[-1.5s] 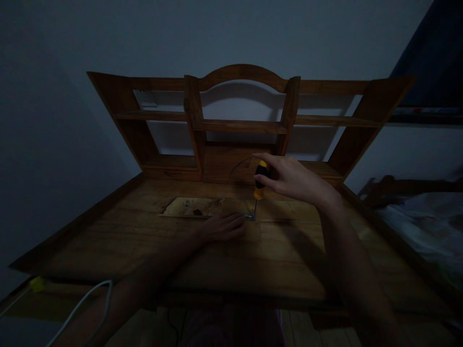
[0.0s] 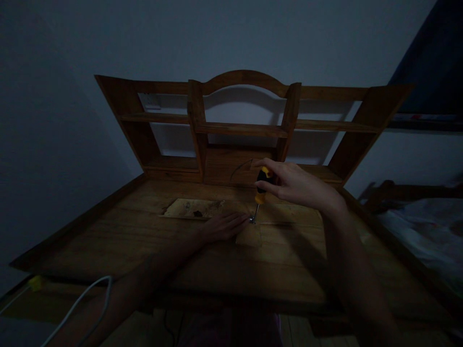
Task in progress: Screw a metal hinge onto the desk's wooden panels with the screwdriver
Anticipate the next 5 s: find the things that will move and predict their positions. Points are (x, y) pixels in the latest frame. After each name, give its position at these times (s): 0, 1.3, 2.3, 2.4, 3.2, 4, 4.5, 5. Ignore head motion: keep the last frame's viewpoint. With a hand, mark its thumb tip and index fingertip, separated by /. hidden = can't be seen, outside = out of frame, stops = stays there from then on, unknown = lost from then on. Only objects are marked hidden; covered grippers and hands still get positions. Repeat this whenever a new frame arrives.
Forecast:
right hand: (259, 184)/(253, 167) (258, 179)/(254, 168) (260, 181)/(250, 167) (260, 180)/(250, 168) (259, 177)/(253, 171) (261, 177)/(259, 174) (257, 178)/(260, 171) (259, 177)/(263, 171)

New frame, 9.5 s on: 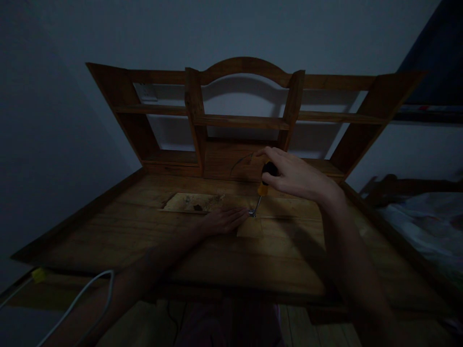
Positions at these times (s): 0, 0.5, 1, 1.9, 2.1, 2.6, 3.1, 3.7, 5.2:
right hand: (263, 173)/(259, 160) (262, 173)/(258, 159) (263, 173)/(256, 161) (261, 171)/(258, 159) (262, 174)/(258, 159) (260, 173)/(252, 161) (259, 171)/(257, 160) (260, 167)/(258, 159) (254, 164)/(254, 163)

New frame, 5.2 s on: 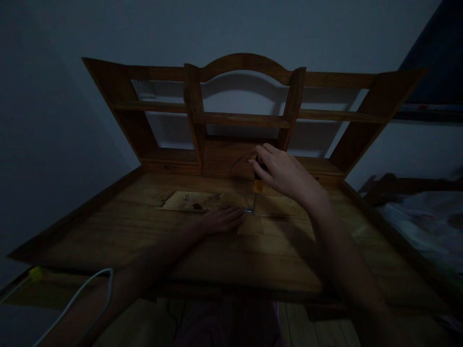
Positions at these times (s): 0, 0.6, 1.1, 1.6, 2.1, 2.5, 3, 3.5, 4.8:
right hand: (254, 162)/(254, 161) (256, 169)/(252, 155) (256, 169)/(250, 155) (257, 167)/(253, 159) (255, 168)/(256, 155) (255, 169)/(256, 155) (256, 170)/(255, 157) (259, 171)/(253, 154) (257, 178)/(257, 160)

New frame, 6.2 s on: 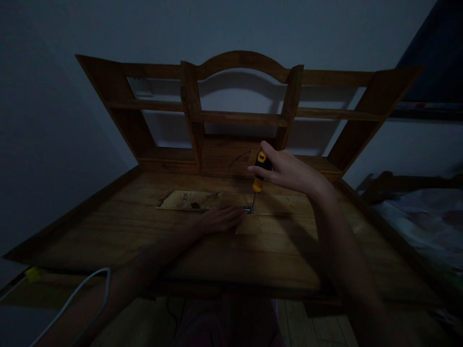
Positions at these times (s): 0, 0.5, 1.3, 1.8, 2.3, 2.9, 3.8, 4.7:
right hand: (252, 170)/(256, 157) (257, 168)/(260, 158) (259, 165)/(255, 155) (259, 166)/(263, 157) (258, 166)/(258, 156) (255, 163)/(262, 160) (260, 164)/(253, 154) (254, 162)/(260, 156)

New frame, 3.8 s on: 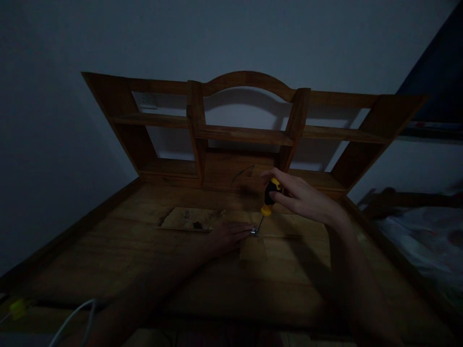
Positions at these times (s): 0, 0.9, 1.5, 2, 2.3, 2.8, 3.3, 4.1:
right hand: (270, 192)/(261, 180) (263, 188)/(268, 180) (260, 190)/(269, 182) (259, 190)/(268, 182) (263, 191)/(268, 181) (261, 198)/(256, 176) (264, 197)/(258, 176) (266, 194)/(257, 173)

